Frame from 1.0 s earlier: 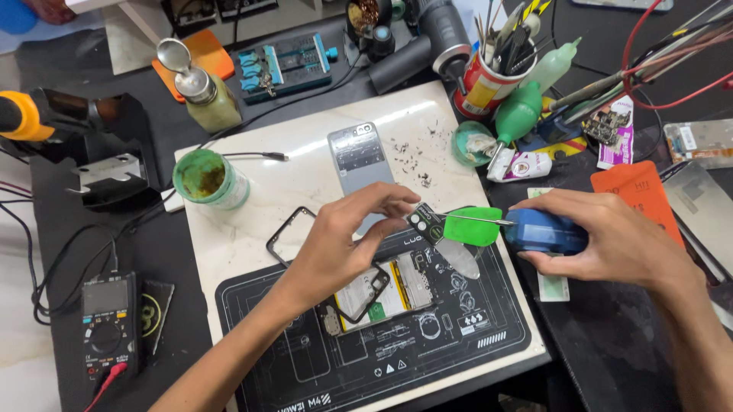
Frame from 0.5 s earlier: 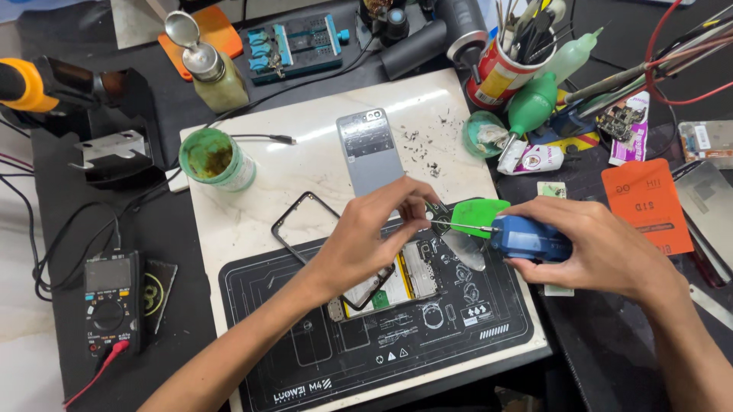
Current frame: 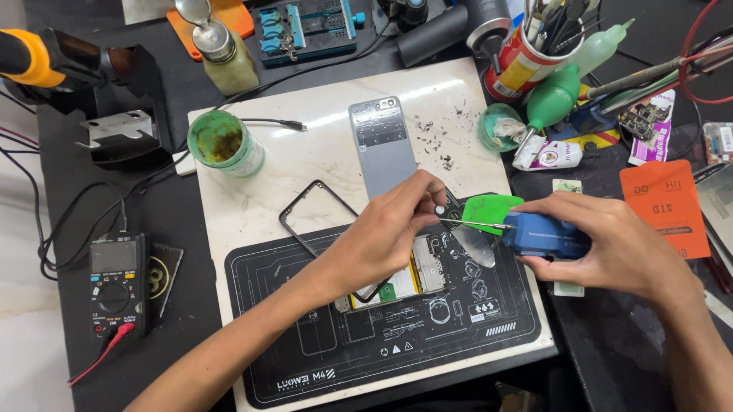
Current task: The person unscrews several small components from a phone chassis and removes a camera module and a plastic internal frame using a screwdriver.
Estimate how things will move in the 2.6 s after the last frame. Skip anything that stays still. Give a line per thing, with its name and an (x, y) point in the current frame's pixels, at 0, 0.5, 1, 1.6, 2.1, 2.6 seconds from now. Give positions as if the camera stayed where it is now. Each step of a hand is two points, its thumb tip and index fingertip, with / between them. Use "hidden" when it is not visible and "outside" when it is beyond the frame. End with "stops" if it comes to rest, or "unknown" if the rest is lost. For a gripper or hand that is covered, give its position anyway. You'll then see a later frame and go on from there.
blue electric rotary tool: (545, 236) (605, 218) (570, 213) (583, 211) (537, 263) (469, 277)
black plastic phone frame: (338, 240) (338, 240) (338, 240) (365, 270) (395, 254) (415, 243)
left hand: (430, 220)/(436, 204) (393, 205)/(409, 193) (362, 324)/(406, 235) (299, 308)/(352, 175) (353, 304)/(367, 211) (382, 303)/(366, 216)
right hand: (522, 262)/(516, 209) (576, 241)/(575, 188) (543, 237)/(556, 189) (556, 234)/(564, 190) (523, 291)/(517, 240) (446, 298)/(460, 244)

